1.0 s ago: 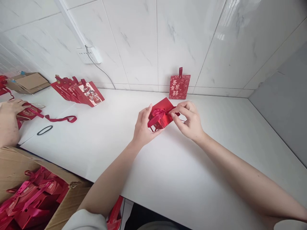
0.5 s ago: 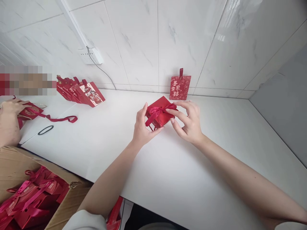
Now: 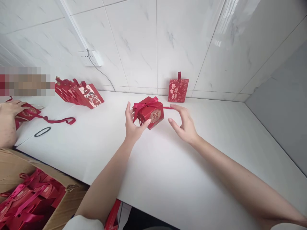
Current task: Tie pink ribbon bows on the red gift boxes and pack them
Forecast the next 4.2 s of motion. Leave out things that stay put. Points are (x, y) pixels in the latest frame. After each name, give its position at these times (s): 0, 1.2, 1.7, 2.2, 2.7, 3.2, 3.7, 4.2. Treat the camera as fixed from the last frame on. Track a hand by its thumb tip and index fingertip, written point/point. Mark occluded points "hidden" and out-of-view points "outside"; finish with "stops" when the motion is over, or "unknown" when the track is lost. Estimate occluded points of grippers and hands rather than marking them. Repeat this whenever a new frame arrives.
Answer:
red gift box with pink ribbon bow: (150, 113) (161, 116) (161, 115) (160, 117) (160, 116) (160, 117) (158, 119) (158, 120)
left hand: (150, 120)/(130, 103) (150, 119)/(152, 113) (150, 119)/(154, 116) (152, 121)/(154, 116) (152, 122)/(153, 113) (152, 123)/(152, 111) (153, 123)/(151, 113) (155, 122)/(151, 114)
right hand: (169, 121)/(170, 108) (169, 121)/(162, 118) (170, 118)/(162, 120) (168, 120)/(163, 119) (169, 121)/(162, 118) (168, 123)/(163, 115) stops

